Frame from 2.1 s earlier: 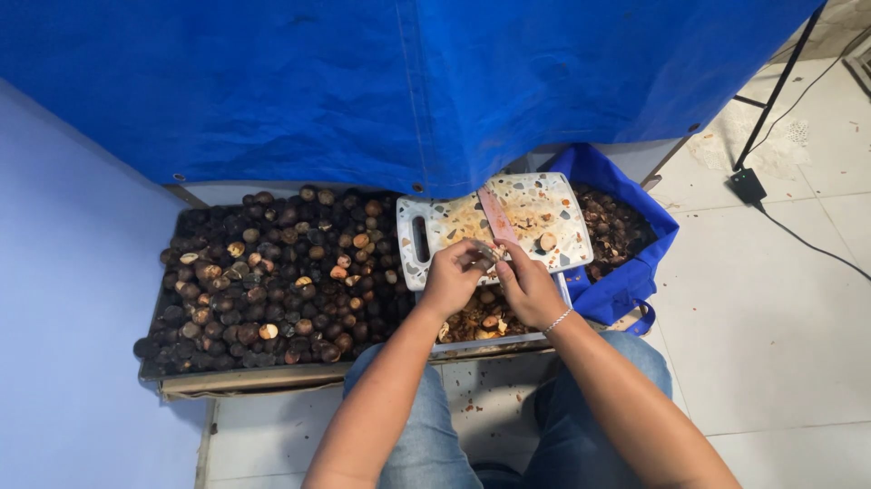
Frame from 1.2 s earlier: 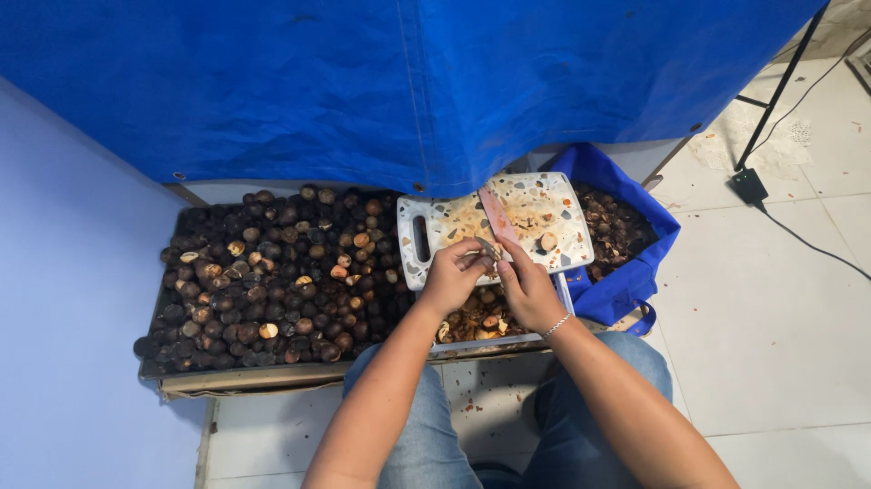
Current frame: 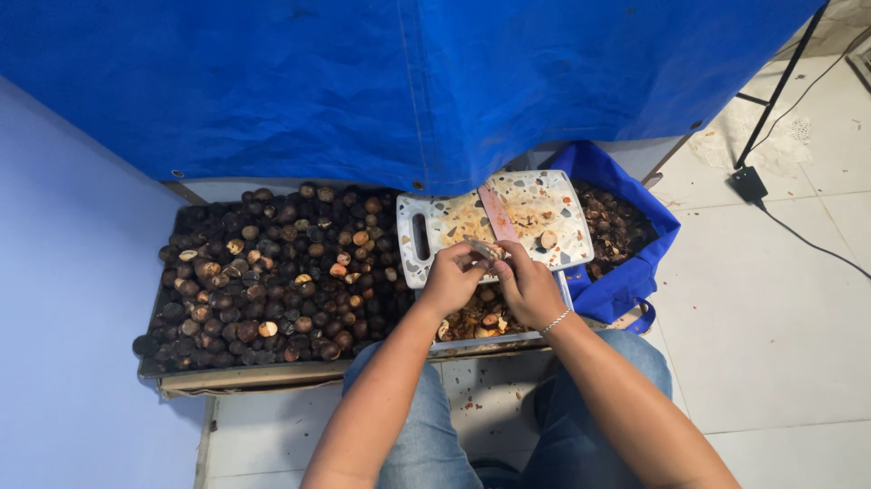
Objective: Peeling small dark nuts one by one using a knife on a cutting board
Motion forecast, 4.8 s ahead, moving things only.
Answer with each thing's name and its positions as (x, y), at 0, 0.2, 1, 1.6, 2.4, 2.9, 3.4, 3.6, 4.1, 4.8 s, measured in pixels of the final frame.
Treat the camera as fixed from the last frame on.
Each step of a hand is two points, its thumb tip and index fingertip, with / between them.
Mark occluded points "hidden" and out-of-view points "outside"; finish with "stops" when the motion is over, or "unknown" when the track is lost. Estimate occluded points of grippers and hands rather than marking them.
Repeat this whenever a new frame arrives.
left hand: (493, 261)/(495, 251) (492, 260)/(496, 252) (484, 264)/(487, 238) (496, 260)/(484, 235) (496, 259)/(486, 236) (489, 256)/(481, 240) (491, 262)/(486, 238) (488, 262)/(485, 234) (487, 259)/(487, 231) (488, 258)/(491, 228)

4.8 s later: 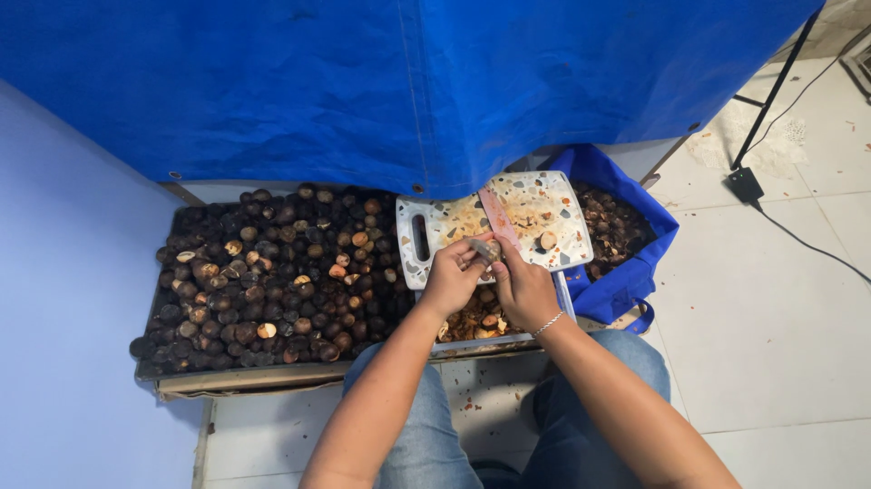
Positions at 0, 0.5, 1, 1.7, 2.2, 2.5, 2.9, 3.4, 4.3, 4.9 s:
left hand: (489, 258)/(492, 228) (488, 260)/(494, 230) (487, 259)/(496, 232) (490, 259)/(498, 257) (494, 261)/(498, 248) (490, 259)/(497, 250) (497, 261)/(500, 246) (494, 257)/(498, 239) (492, 257)/(498, 242) (488, 254)/(492, 235)

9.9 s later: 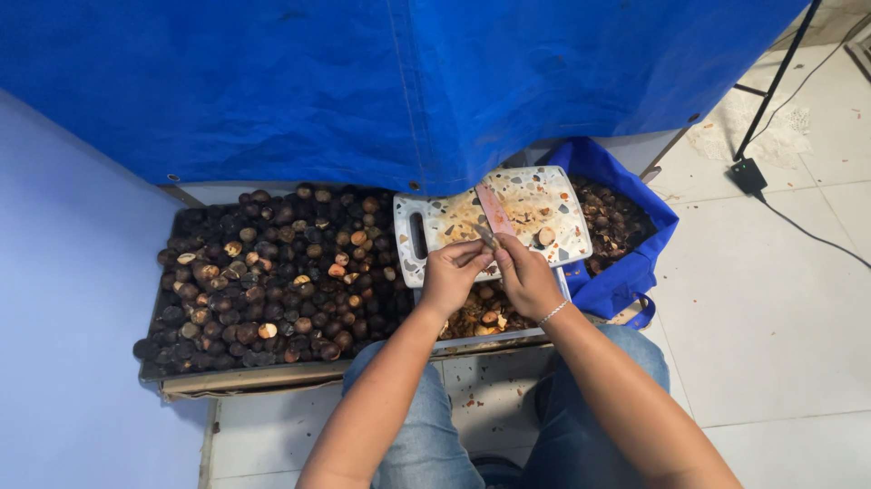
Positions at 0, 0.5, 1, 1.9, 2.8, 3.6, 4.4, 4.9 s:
small paring knife: (489, 238) (485, 245) (482, 247) (493, 247) (494, 239) (490, 244) (512, 244) (501, 256)
left hand: (496, 256)/(490, 242) (490, 254)/(489, 238) (489, 257)/(486, 233) (492, 260)/(484, 240) (495, 260)/(486, 239) (487, 253)/(489, 238) (484, 315)/(490, 298) (386, 239)/(402, 249)
right hand: (499, 252)/(489, 238) (497, 256)/(491, 235) (495, 259)/(489, 234) (498, 261)/(495, 225) (504, 253)/(493, 234) (501, 256)/(492, 238) (516, 250)/(506, 241) (495, 276)/(495, 249)

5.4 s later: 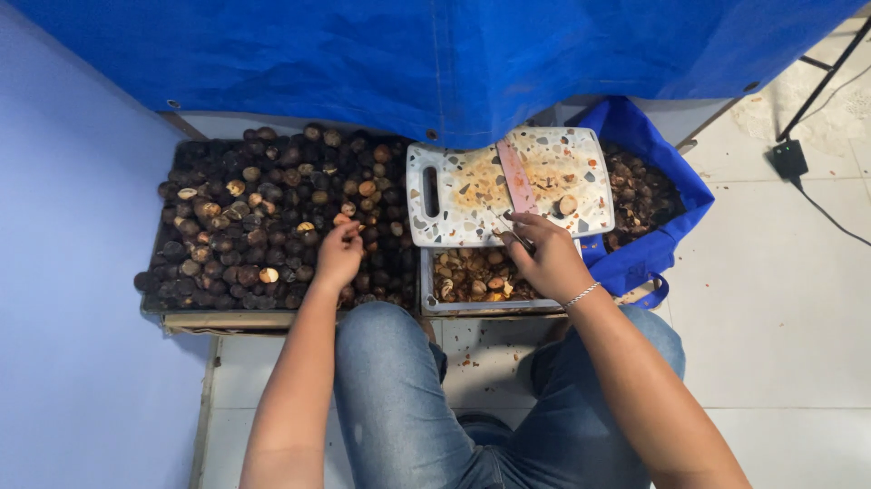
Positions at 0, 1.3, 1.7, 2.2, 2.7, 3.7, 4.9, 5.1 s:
small paring knife: (517, 231) (610, 174) (601, 175) (611, 162) (582, 162) (515, 203) stops
halved dark nut: (566, 205) (566, 205) (566, 205) (562, 206) (539, 189) (517, 195) stops
left hand: (359, 237)/(358, 224) (387, 237)/(379, 226) (400, 195)/(390, 206) (555, 222)/(564, 207) (543, 189)/(551, 182) (515, 209)/(514, 177) (513, 212)/(514, 179) (511, 212)/(518, 186)
right hand: (508, 240)/(506, 231) (608, 196)/(614, 182) (598, 190)/(606, 185) (614, 182)/(609, 182) (588, 180)/(564, 183) (523, 220)/(520, 186) stops

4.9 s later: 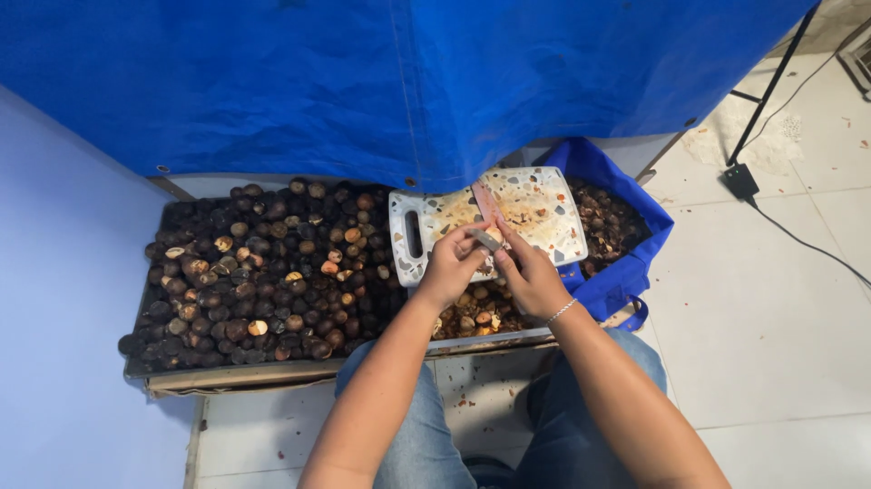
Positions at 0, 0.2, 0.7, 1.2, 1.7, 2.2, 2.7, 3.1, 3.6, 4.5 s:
small paring knife: (487, 242) (488, 244) (489, 248) (494, 244) (503, 229) (612, 199) (484, 243) (484, 250) (558, 216) (488, 246)
halved dark nut: (491, 235) (494, 237) (496, 240) (499, 240) (496, 248) (474, 239) (463, 246) (466, 250) (471, 244) (479, 239)
left hand: (491, 249)/(489, 219) (490, 249)/(493, 225) (493, 255)/(494, 232) (496, 250)/(494, 229) (499, 254)/(497, 234) (477, 239)/(474, 218) (479, 246)/(469, 240) (486, 252)/(478, 237) (474, 247)/(479, 221) (481, 245)/(483, 219)
right hand: (498, 256)/(494, 221) (498, 257)/(496, 223) (499, 260)/(492, 229) (503, 256)/(494, 228) (511, 241)/(499, 229) (569, 209)/(611, 203) (499, 261)/(493, 227) (496, 256)/(491, 230) (552, 227)/(554, 204) (500, 263)/(488, 231)

